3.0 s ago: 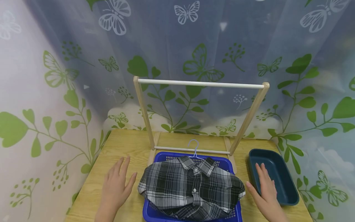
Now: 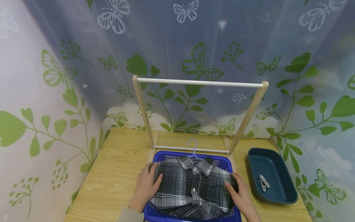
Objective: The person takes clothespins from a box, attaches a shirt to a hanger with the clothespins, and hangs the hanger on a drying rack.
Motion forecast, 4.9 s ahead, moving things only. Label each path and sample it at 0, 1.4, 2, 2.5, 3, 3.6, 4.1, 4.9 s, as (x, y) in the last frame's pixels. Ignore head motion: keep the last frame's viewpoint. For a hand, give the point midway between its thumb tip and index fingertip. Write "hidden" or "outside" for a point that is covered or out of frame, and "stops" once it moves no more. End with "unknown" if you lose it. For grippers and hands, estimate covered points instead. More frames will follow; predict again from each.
light blue plastic hanger: (194, 155) (192, 157) (194, 155) (197, 152) (198, 151) (200, 150) (201, 149) (198, 150)
left hand: (161, 165) (157, 162) (156, 163) (156, 162) (157, 161) (155, 161) (158, 161) (150, 161)
right hand: (227, 173) (233, 171) (236, 171) (235, 172) (235, 172) (238, 170) (240, 171) (246, 171)

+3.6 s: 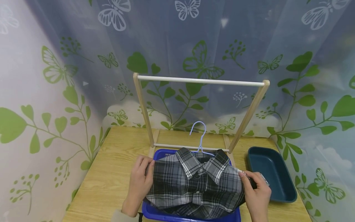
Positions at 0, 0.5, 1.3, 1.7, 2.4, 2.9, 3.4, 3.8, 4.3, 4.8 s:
left hand: (155, 159) (158, 159) (151, 159) (150, 161) (150, 162) (151, 164) (149, 163) (148, 161) stops
right hand: (238, 169) (240, 170) (247, 170) (246, 171) (251, 172) (252, 171) (253, 170) (266, 171) (273, 165) (267, 168)

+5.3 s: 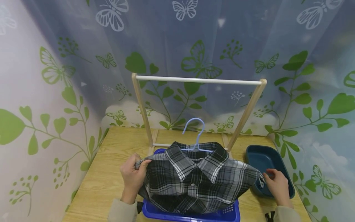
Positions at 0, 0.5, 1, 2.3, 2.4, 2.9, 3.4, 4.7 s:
light grey clothespin: (262, 184) (262, 184) (261, 180) (266, 179) (266, 179) (263, 180) hidden (270, 170)
light grey clothespin: (263, 179) (262, 177) (262, 176) (262, 175) (259, 171) stops
right hand: (261, 169) (260, 173) (258, 177) (262, 175) (262, 175) (262, 180) (258, 178) (265, 165)

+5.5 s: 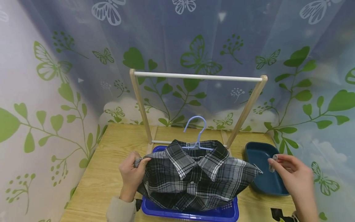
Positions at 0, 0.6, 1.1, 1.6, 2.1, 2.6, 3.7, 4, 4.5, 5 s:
black and grey plaid shirt: (194, 176) (194, 176) (194, 177) (194, 177) (194, 177) (193, 177) (184, 183) stops
light blue plastic hanger: (198, 144) (198, 144) (198, 144) (198, 144) (198, 144) (201, 133) (200, 144) stops
light grey clothespin: (273, 163) (269, 163) (257, 157) (236, 153) (215, 149) (194, 146) (161, 144) (159, 143) stops
right hand: (268, 155) (266, 155) (254, 152) (236, 149) (216, 146) (195, 143) (161, 141) (158, 140) stops

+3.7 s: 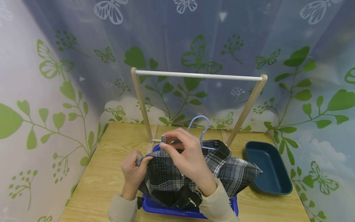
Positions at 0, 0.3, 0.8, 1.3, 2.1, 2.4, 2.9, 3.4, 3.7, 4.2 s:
black and grey plaid shirt: (186, 181) (186, 182) (185, 182) (184, 183) (184, 183) (184, 183) (183, 184) (185, 182) (187, 181) (194, 177)
light grey clothespin: (163, 142) (161, 142) (161, 142) (159, 143) (158, 145) (157, 145) stops
right hand: (163, 140) (160, 139) (160, 138) (159, 139) (157, 140) (156, 141) (159, 140) (172, 148) (180, 153) (196, 159)

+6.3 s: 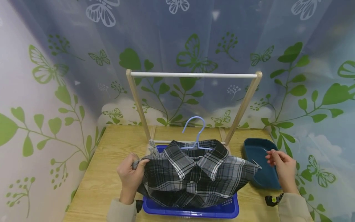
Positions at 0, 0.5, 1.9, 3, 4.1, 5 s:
light grey clothespin: (257, 165) (257, 165) (255, 160) (253, 161) (257, 163) (266, 153)
right hand: (264, 149) (257, 151) (249, 156) (247, 159) (253, 160) (258, 151)

